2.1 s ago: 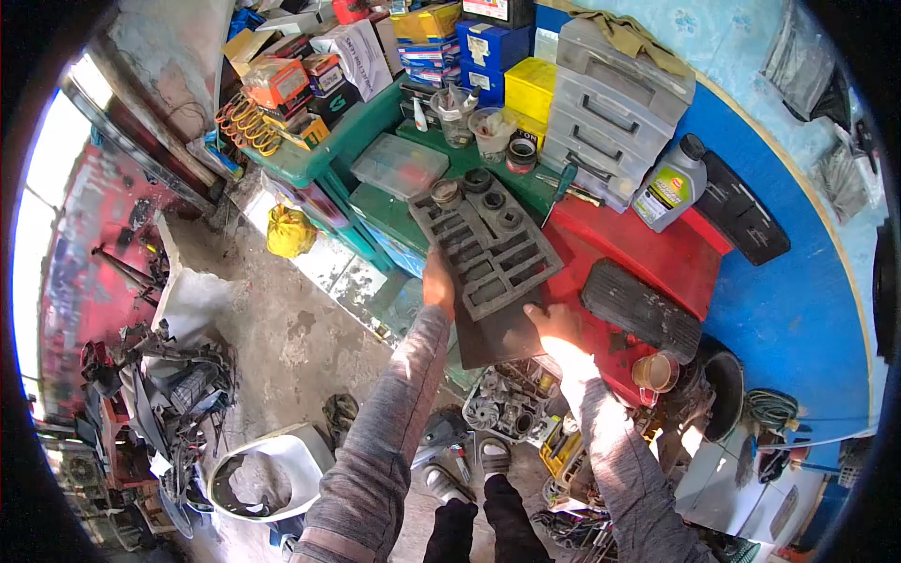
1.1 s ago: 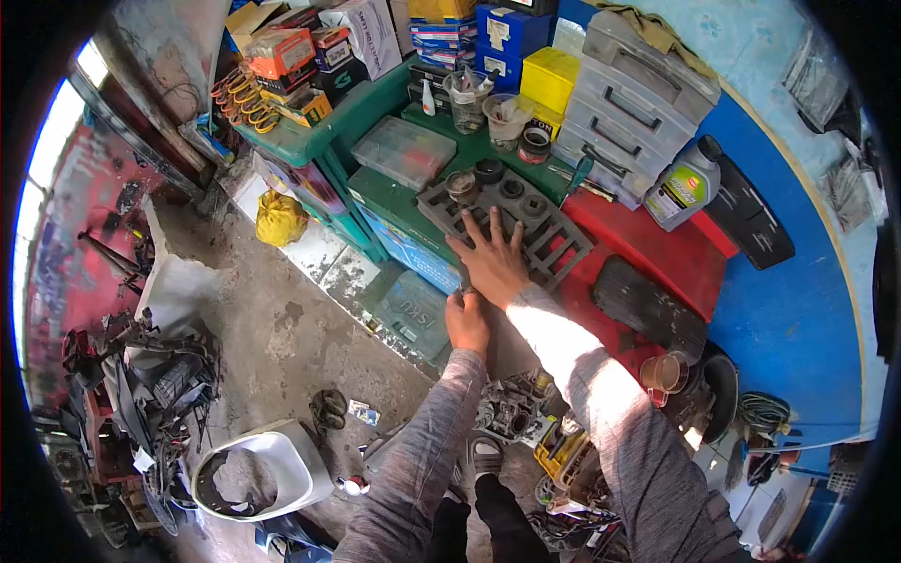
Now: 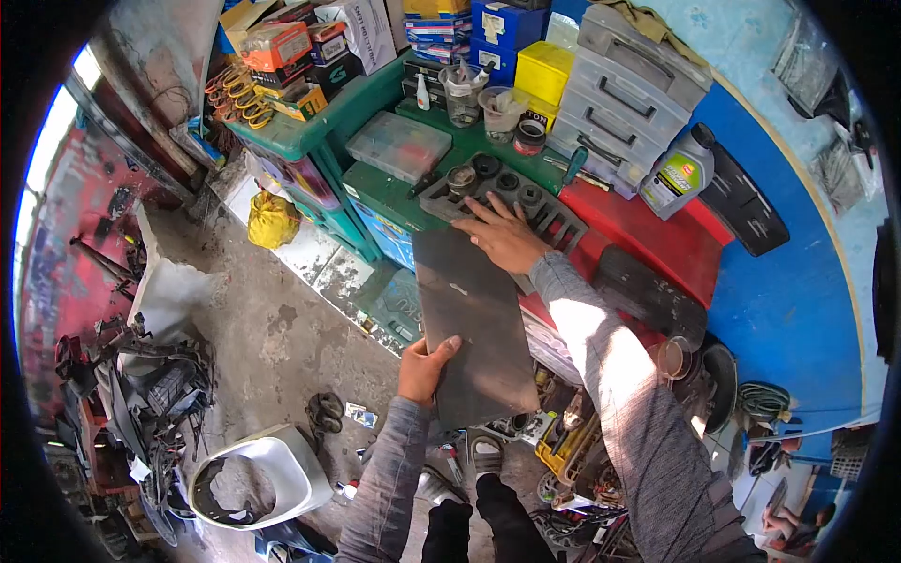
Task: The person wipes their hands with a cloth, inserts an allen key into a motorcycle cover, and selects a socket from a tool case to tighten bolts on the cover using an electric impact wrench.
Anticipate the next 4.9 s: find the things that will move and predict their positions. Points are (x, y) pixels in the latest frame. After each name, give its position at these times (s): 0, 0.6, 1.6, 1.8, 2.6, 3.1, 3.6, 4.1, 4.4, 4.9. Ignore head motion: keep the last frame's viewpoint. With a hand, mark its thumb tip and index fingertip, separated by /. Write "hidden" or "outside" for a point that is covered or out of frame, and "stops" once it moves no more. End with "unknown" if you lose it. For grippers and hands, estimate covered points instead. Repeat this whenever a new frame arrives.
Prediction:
flat black bit set case: (473, 327) (440, 355) (417, 348) (416, 340) (378, 361) (358, 393) (374, 378) (372, 383) (371, 398) (375, 385)
left hand: (454, 337)/(456, 336) (416, 371)/(417, 365) (402, 368)/(405, 359) (400, 356)/(403, 349) (365, 375)/(362, 372) (347, 398)/(350, 396) (364, 380)/(369, 380) (363, 380)/(368, 382) (364, 371)/(372, 366) (375, 385)/(370, 374)
right hand: (475, 236)/(457, 219) (467, 250)/(456, 230) (429, 226)/(433, 203) (429, 224)/(435, 203) (395, 320)/(415, 313) (362, 367)/(377, 357) (376, 361)/(386, 350) (373, 372)/(377, 359) (374, 390)/(362, 365) (378, 376)/(372, 373)

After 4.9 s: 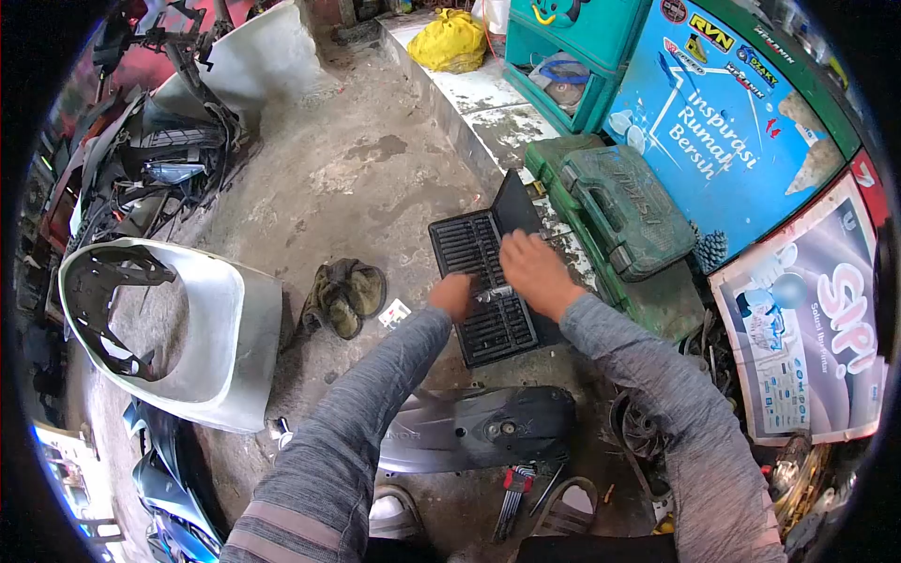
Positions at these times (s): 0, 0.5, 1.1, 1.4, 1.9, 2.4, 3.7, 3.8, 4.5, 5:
small chrome socket: (498, 293) (494, 284) (554, 236) (641, 271) (671, 304) hidden (674, 301) stops
left hand: (471, 297)/(474, 276) (481, 279)/(477, 276) (542, 219)/(538, 221) (516, 248)/(504, 247) (612, 294)/(614, 276) (584, 275)/(584, 259) (456, 278)/(449, 277) (456, 279)/(447, 278) (469, 250)/(475, 244) (428, 298)/(438, 284)
right hand: (519, 262)/(512, 251) (509, 293)/(505, 274) (547, 245)/(558, 230) (643, 266)/(655, 260) (671, 292)/(674, 283) (660, 300)/(661, 272) (479, 349)/(472, 317) (481, 352)/(474, 323) (562, 282)/(559, 254) (554, 280)/(541, 258)

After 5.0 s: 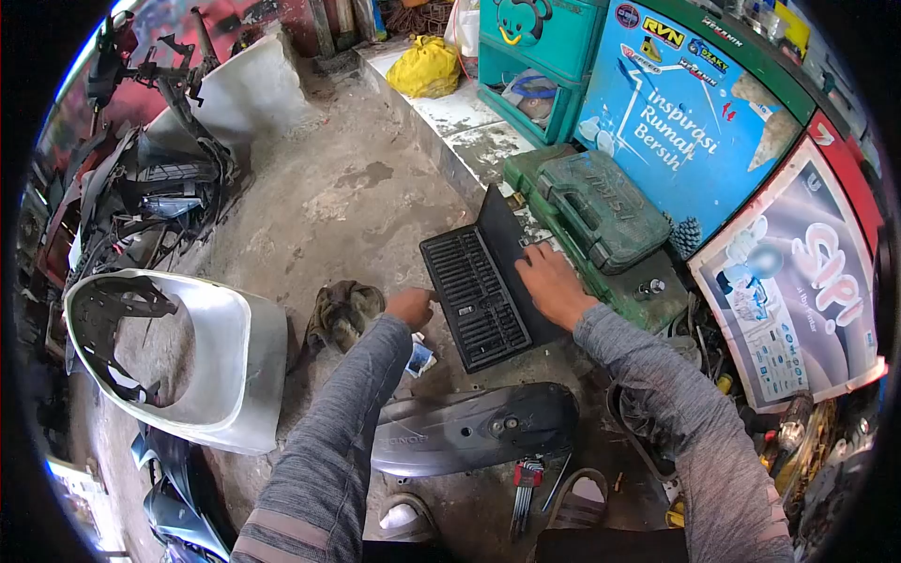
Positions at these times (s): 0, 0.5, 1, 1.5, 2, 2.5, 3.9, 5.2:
left hand: (425, 310)/(433, 296) (446, 312)/(451, 307) (444, 299)/(446, 293) (441, 292)/(443, 275) (444, 299)/(444, 272) (437, 338)/(465, 311) (461, 354)/(491, 325) (533, 319)/(535, 297)
right hand: (539, 280)/(524, 260) (512, 319)/(501, 306) (514, 314)/(506, 297) (511, 308)/(504, 287) (510, 306)/(496, 282) (515, 319)/(505, 306) (530, 308)/(520, 302) (548, 307)/(547, 303)

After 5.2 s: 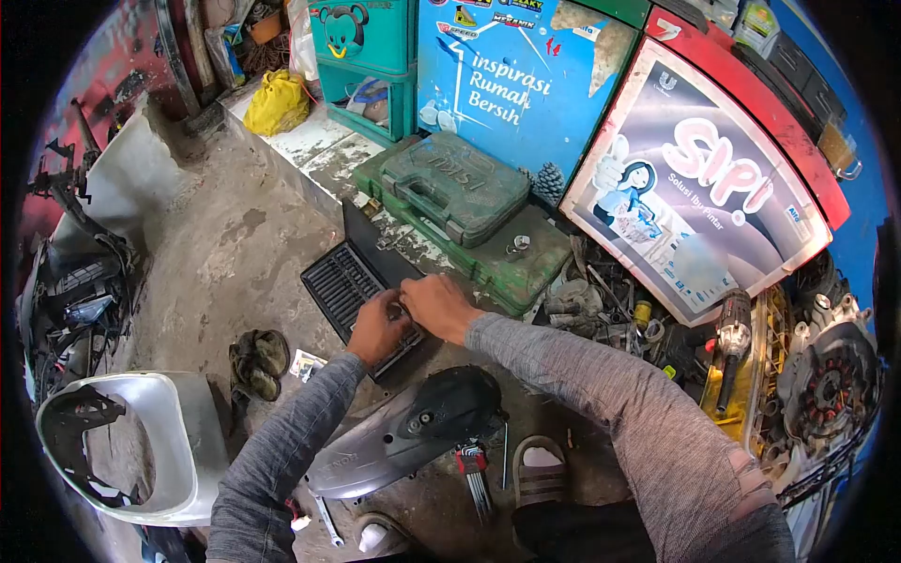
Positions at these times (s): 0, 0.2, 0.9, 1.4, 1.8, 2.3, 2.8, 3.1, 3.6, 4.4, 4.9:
grey metal cylinder head: (570, 298) (570, 298) (570, 298) (580, 302) (602, 275) (599, 196) (610, 252) (597, 322) (585, 310) (585, 294) (582, 304)
metal engine cylinder block: hidden hidden (630, 350) (620, 337) (645, 334) (715, 268) (668, 326) (622, 367) (603, 361) (604, 380) (604, 380)
small dark tool bit: (397, 307) (401, 279) hidden hidden hidden hidden hidden hidden hidden hidden hidden
left hand: (405, 314)/(403, 293) (407, 283)/(404, 259) (585, 305)/(578, 269) (573, 302)/(575, 275) (601, 259)/(590, 246) (598, 179)/(584, 177) (604, 228)/(588, 219) (601, 308)/(592, 288) (589, 312)/(575, 273) (589, 304)/(572, 283) (618, 313)/(616, 275)
right hand: (414, 298)/(413, 294) (412, 274)/(409, 269) (596, 280)/(596, 262) (610, 357)/(644, 339) (648, 334)/(659, 333) (726, 247)/(718, 251) (680, 315)/(684, 310) (628, 365)/(653, 353) (605, 361)/(631, 353) (640, 302)/(657, 294) (633, 304)/(644, 304)

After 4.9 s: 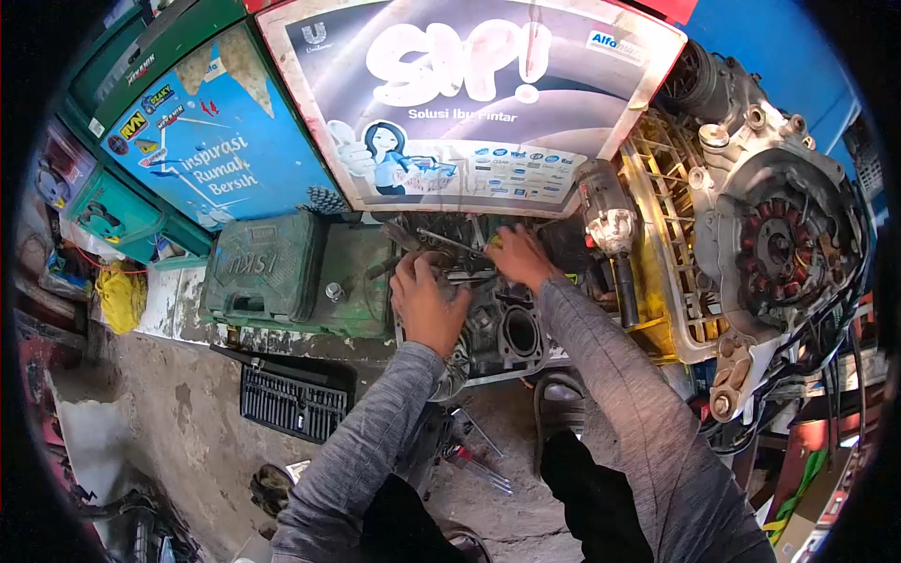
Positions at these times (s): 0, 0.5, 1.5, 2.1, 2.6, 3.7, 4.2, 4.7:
small dark tool bit: hidden hidden hidden (412, 256) (352, 285) hidden hidden hidden
left hand: (461, 287)/(431, 253) (460, 292)/(435, 256) (468, 255)/(440, 227) (400, 238)/(389, 213) (332, 265)/(316, 230) (632, 243)/(616, 260) (613, 245)/(593, 251) (380, 229)/(405, 240)
right hand: (484, 243)/(501, 226) (471, 237)/(501, 236) (477, 250)/(474, 232) (430, 268)/(423, 256) (372, 302)/(366, 282) (624, 269)/(627, 268) (588, 303)/(589, 283) (472, 277)/(463, 237)

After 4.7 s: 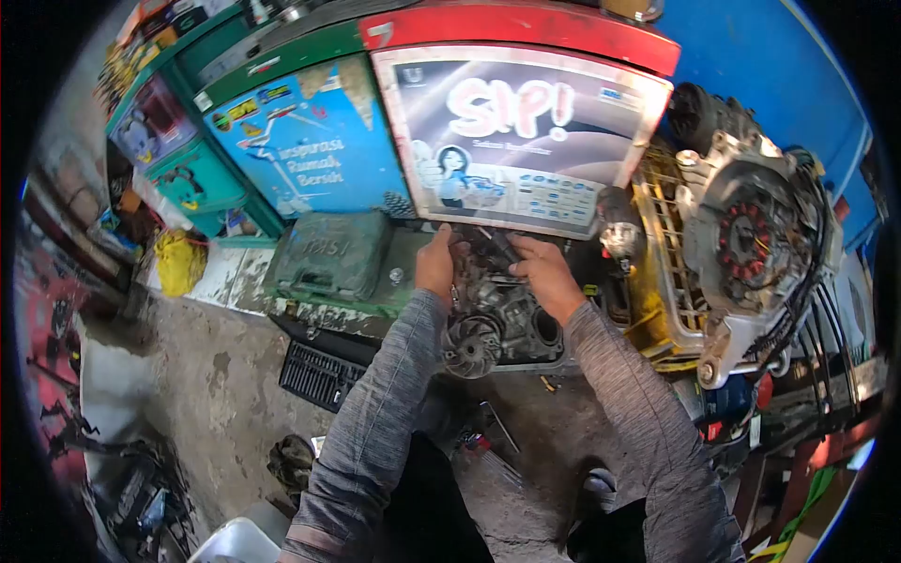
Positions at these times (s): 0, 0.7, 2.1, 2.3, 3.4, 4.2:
cordless impact wrench: (619, 236) (619, 236) hidden hidden hidden (600, 245)
small black tool holder: (500, 245) (364, 205) outside outside hidden hidden
left hand: (447, 221)/(463, 234) (349, 198)/(357, 194) outside outside (516, 128)/(502, 115) (595, 300)/(570, 234)
right hand: (511, 265)/(506, 238) (381, 195)/(382, 199) outside outside (519, 108)/(509, 88) (592, 250)/(627, 213)

